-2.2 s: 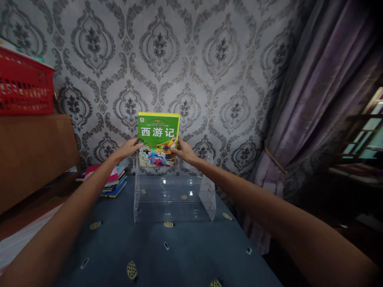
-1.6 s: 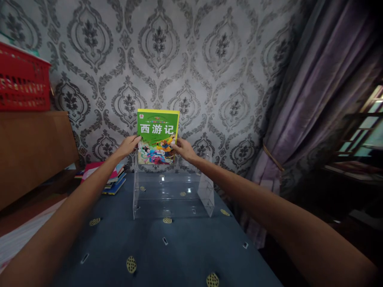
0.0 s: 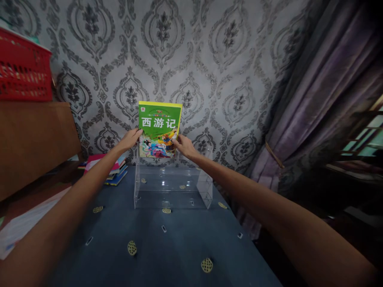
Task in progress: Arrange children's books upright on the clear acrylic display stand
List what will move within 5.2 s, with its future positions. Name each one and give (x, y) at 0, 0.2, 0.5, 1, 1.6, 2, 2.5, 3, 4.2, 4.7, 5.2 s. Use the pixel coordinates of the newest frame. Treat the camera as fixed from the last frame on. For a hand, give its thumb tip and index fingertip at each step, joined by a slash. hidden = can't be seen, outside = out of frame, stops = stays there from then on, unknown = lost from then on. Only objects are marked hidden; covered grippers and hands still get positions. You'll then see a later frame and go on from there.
reddish-brown and white puzzle book: (33, 215) (33, 215) (33, 215) (33, 215) (29, 225) (30, 238) (53, 251) outside outside outside outside
left hand: (143, 130)/(141, 137) (143, 130)/(142, 136) (143, 131)/(143, 135) (132, 138)/(133, 138) (70, 205)/(57, 199) (65, 252)/(64, 214) (58, 275)/(82, 246) outside/(158, 276) (117, 258)/(122, 245) (121, 252)/(119, 242) (121, 252)/(119, 240)
right hand: (172, 140)/(173, 140) (172, 140)/(173, 141) (173, 140)/(174, 139) (174, 141)/(175, 138) (152, 227)/(146, 222) (145, 254)/(140, 254) (147, 252)/(141, 251) (163, 235)/(152, 238) (110, 273)/(115, 242) (150, 258)/(157, 232) outside/(158, 268)

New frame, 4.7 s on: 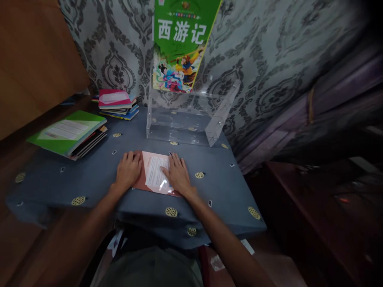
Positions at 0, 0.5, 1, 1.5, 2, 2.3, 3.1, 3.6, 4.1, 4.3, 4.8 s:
reddish-brown and white puzzle book: (157, 173) (160, 173) (158, 171) (158, 175) (160, 181) (159, 180) (152, 173) (145, 174) (152, 173) (153, 173) (163, 166)
left hand: (141, 160)/(139, 156) (140, 159)/(138, 155) (151, 178)/(156, 169) (130, 174)/(132, 166) (140, 188)/(142, 174) (146, 191)/(149, 178) (148, 184)/(152, 180) (149, 182)/(151, 179) (148, 182)/(151, 179) (147, 181)/(150, 178) (141, 168)/(148, 170)
right hand: (161, 166)/(167, 154) (158, 191)/(167, 171) (156, 200)/(161, 178) stops

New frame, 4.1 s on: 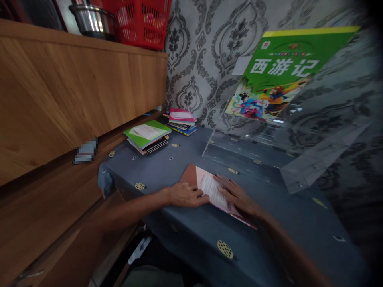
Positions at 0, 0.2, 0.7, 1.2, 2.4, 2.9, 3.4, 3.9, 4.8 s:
reddish-brown and white puzzle book: (214, 191) (215, 191) (228, 189) (232, 181) (213, 200) (212, 200) (210, 197) (215, 199) (216, 199)
left hand: (200, 199)/(203, 198) (200, 197)/(202, 197) (201, 182)/(204, 187) (212, 164)/(207, 171) (200, 176)/(207, 170) (203, 173)/(209, 170) stops
right hand: (216, 188)/(210, 179) (231, 195)/(222, 186) (281, 205)/(251, 197) (254, 202)/(240, 203) (204, 173)/(206, 164) (228, 181)/(234, 174) (222, 208)/(230, 194) (185, 206)/(193, 188) (187, 213)/(199, 193)

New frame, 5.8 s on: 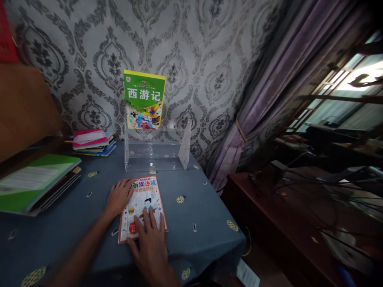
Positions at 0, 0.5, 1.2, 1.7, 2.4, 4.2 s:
reddish-brown and white puzzle book: (142, 207) (142, 205) (142, 205) (142, 206) (141, 197) (138, 184)
left hand: (132, 187)/(134, 181) (132, 197)/(133, 186) (131, 211)/(132, 198) (130, 201)/(128, 191) (128, 180)/(126, 180) (118, 178)/(120, 176)
right hand: (125, 238)/(133, 216) (126, 241)/(133, 217) (131, 193)/(127, 190) (147, 185)/(144, 180) (153, 177)/(152, 173) (158, 182)/(153, 175)

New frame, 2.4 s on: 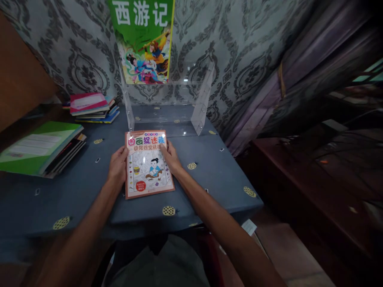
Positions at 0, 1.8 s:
reddish-brown and white puzzle book: (148, 163) (144, 151)
left hand: (132, 146)/(131, 147) (120, 145)/(123, 143)

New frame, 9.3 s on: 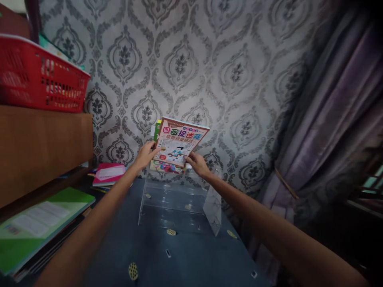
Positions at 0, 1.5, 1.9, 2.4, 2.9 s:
reddish-brown and white puzzle book: (178, 144) (170, 149) stops
left hand: (160, 149)/(160, 148) (157, 144)/(151, 147) (156, 146)/(152, 143) (156, 147)/(156, 147) (155, 147)/(156, 145)

